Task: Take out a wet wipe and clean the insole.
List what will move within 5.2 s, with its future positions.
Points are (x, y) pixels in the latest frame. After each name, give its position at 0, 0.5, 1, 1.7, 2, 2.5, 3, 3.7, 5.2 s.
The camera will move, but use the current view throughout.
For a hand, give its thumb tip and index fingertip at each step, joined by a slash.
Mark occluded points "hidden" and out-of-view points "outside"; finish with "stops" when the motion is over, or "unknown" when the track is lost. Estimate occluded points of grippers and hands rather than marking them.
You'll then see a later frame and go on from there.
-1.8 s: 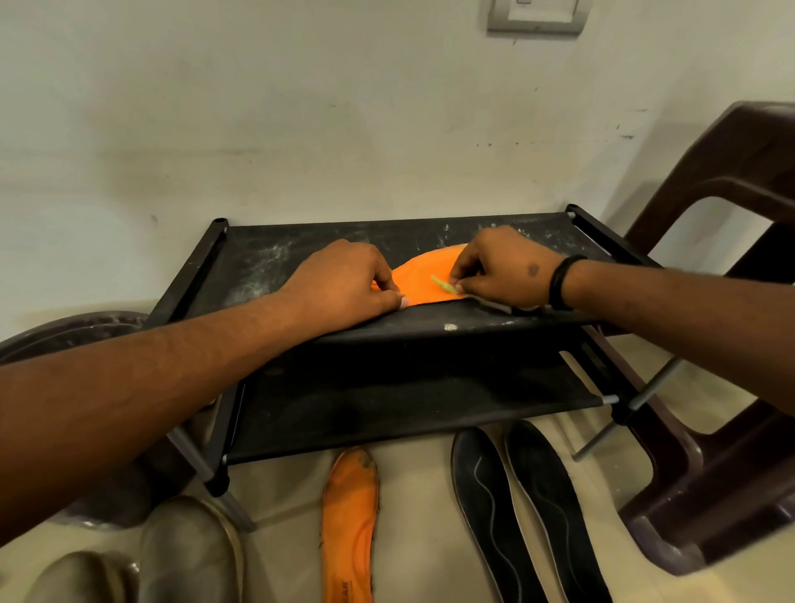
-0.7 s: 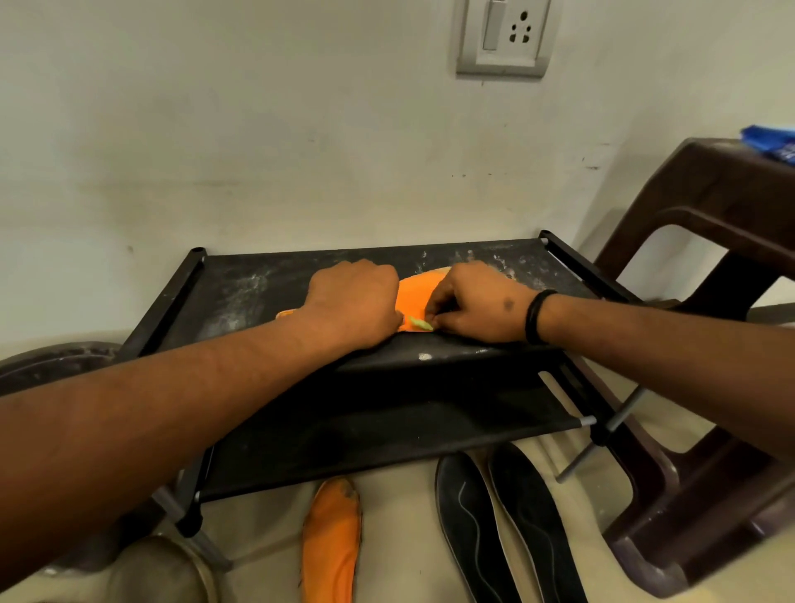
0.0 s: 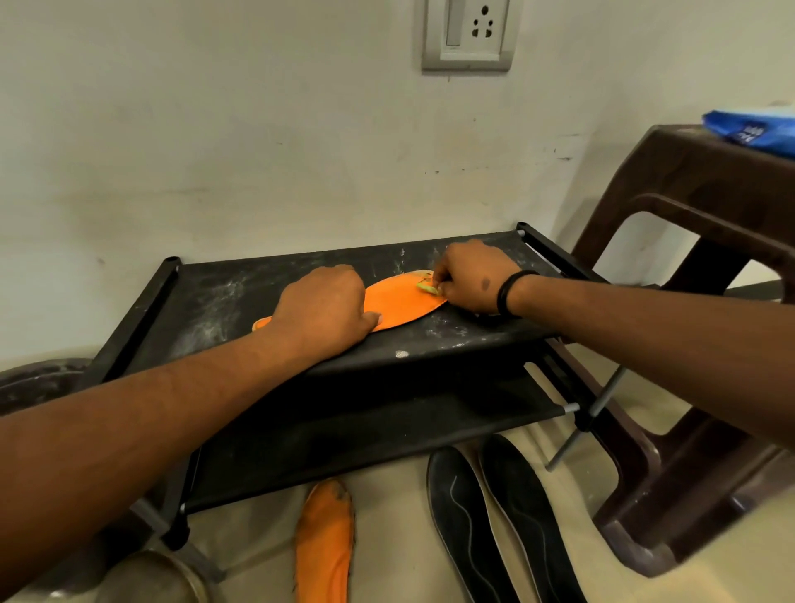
orange insole: (383, 302) (381, 301) (379, 302) (373, 327) (376, 305) (380, 322) (376, 303) stops
white wet wipe: (431, 287) (426, 288) (419, 282) (401, 284) (394, 285) (396, 283) (399, 282) (446, 290) (464, 265)
right hand: (437, 285)/(434, 288) (430, 284)/(430, 286) (426, 278)/(423, 281) (381, 301)/(382, 313) (395, 278)/(397, 273) (373, 296)/(368, 298) (402, 271)/(400, 267) (420, 272)/(414, 273) (435, 232)/(429, 237)

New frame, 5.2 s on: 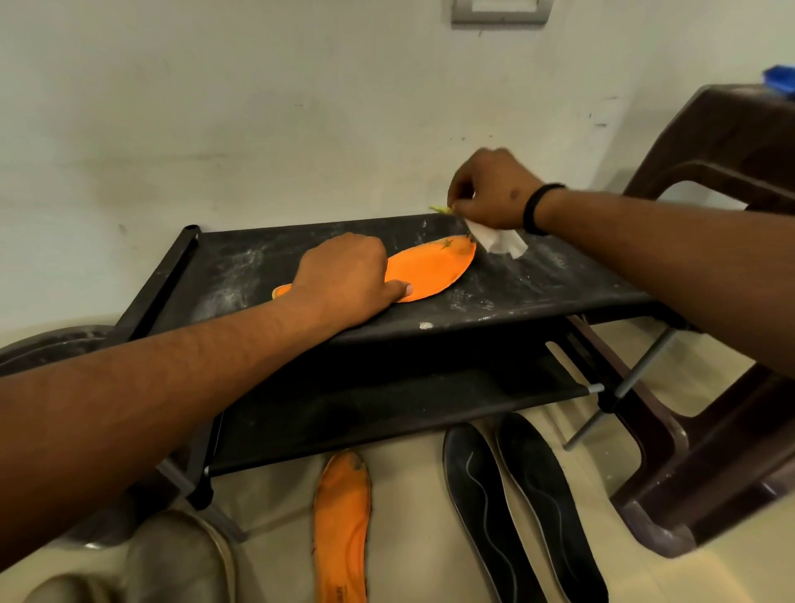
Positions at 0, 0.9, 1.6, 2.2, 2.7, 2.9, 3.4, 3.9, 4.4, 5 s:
orange insole: (400, 271) (400, 270) (400, 268) (404, 294) (399, 273) (398, 271) (398, 269) (386, 275) (385, 225) (509, 516)
white wet wipe: (491, 236) (496, 261) (479, 266) (445, 289) (440, 273) (415, 254) (439, 260) (471, 254) (452, 194) (528, 465)
left hand: (411, 281)/(371, 287) (412, 280)/(370, 286) (412, 280)/(371, 285) (406, 275)/(366, 282) (409, 279)/(371, 283) (410, 281)/(371, 284) (411, 281)/(373, 282) (390, 288)/(364, 260) (406, 171)/(373, 196) (482, 476)/(486, 479)
right hand: (461, 202)/(454, 207) (464, 232)/(460, 235) (435, 230)/(430, 237) (403, 263)/(397, 269) (411, 246)/(403, 251) (433, 249)/(424, 253) (450, 259)/(443, 262) (455, 225)/(442, 231) (446, 121)/(431, 131) (510, 421)/(503, 412)

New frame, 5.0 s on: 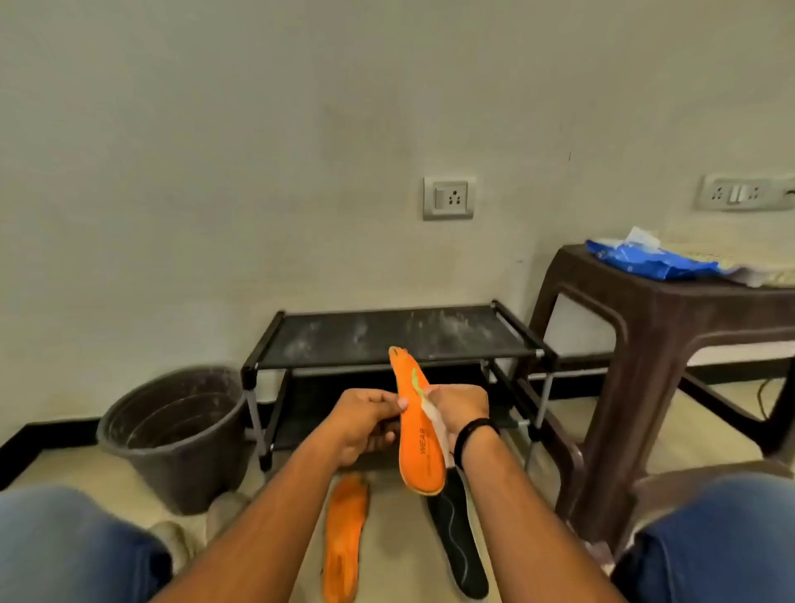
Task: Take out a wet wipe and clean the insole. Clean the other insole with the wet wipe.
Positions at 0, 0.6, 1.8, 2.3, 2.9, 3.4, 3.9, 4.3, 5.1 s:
orange insole: (416, 425) (388, 551) (391, 524) (392, 513) stops
white wet wipe: (435, 416) (412, 572) (406, 547) (464, 568) (439, 580) (417, 418) (419, 322) (438, 327) (447, 330)
black insole with wavy line: (455, 528) (455, 528) (455, 528) (455, 528) (443, 501) (395, 417) (358, 364) (364, 368) (400, 343)
left hand: (404, 405)/(408, 411) (378, 539)/(370, 536) (376, 517)/(372, 522) (438, 539)/(428, 545) (427, 531)/(418, 530) (396, 367)/(388, 360) (386, 290)/(381, 298) (407, 318)/(406, 315) (395, 349)/(394, 342)
right hand: (426, 393)/(425, 391) (418, 532)/(419, 539) (412, 514)/(411, 515) (481, 532)/(478, 533) (437, 514)/(446, 524) (407, 386)/(406, 386) (394, 297)/(388, 300) (419, 311)/(411, 313) (426, 319)/(418, 323)

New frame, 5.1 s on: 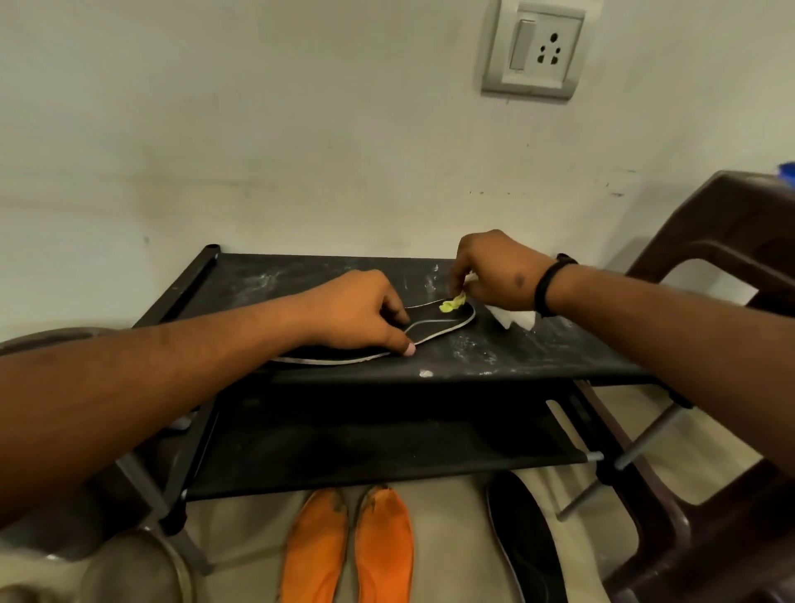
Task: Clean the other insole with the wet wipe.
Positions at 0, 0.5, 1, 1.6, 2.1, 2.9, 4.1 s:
white wet wipe: (503, 313) (455, 310) (452, 325) (473, 334) (479, 325) (470, 330) (431, 317)
right hand: (468, 289)/(452, 295) (454, 311)/(443, 297) (454, 322)/(453, 322) (457, 312)/(465, 317) (471, 303)/(481, 308) (449, 308)/(452, 314) (433, 316)/(433, 322)

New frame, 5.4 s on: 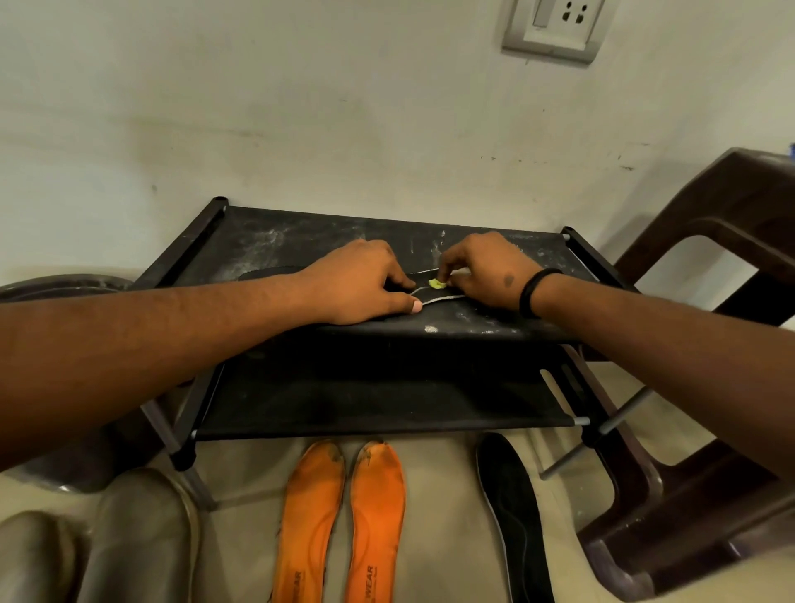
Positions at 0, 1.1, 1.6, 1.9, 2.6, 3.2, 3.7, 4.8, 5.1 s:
white wet wipe: (442, 282) (457, 276) (463, 275) (455, 291) (455, 269) (433, 266) (427, 277) (441, 285) (444, 279)
black insole with wavy line: (420, 288) (423, 287) (424, 285) (423, 288) (426, 286) (416, 287) (412, 289) (398, 289) (398, 289)
left hand: (422, 297)/(418, 282) (421, 300)/(417, 282) (422, 300)/(417, 283) (422, 301)/(416, 283) (420, 302)/(415, 286) (424, 306)/(408, 292) (428, 308)/(402, 302) (400, 310)/(393, 280) (404, 310)/(391, 279)
right hand: (453, 273)/(441, 278) (455, 277)/(446, 269) (466, 272)/(455, 273) (463, 284)/(448, 291) (451, 271)/(444, 270) (430, 269)/(426, 268) (433, 274)/(428, 273) (441, 288)/(435, 289) (445, 276)/(443, 279)

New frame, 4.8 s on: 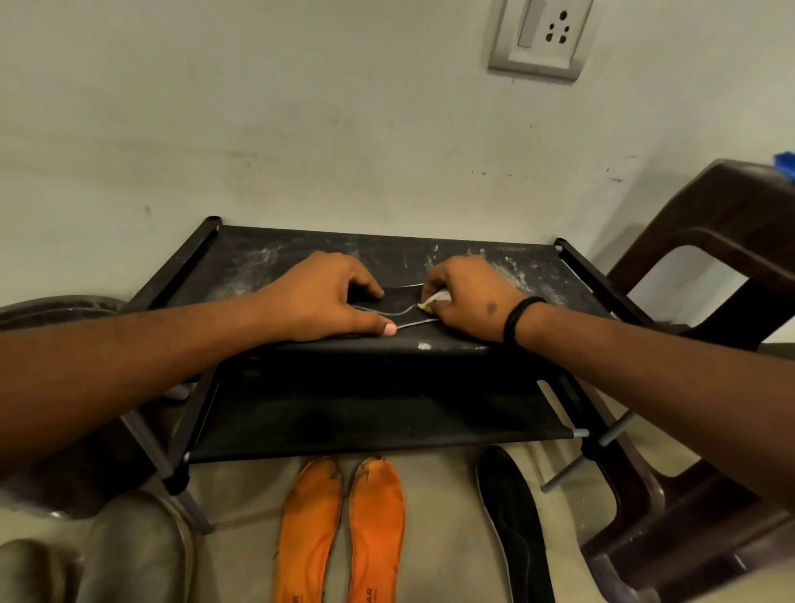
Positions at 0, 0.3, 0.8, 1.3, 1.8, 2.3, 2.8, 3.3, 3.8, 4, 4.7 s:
white wet wipe: (435, 300) (437, 293) (420, 298) (446, 283) (423, 297) (423, 291) (425, 292) (413, 295) (416, 292) (430, 276) (427, 307)
right hand: (434, 302)/(429, 303) (439, 290)/(436, 293) (422, 296)/(422, 297) (442, 283)/(442, 284) (417, 302)/(416, 305) (411, 297)/(412, 298) (416, 295)/(416, 296) (404, 304)/(406, 307) (417, 292)/(411, 292) (425, 280)/(431, 282) (433, 307)/(414, 301)

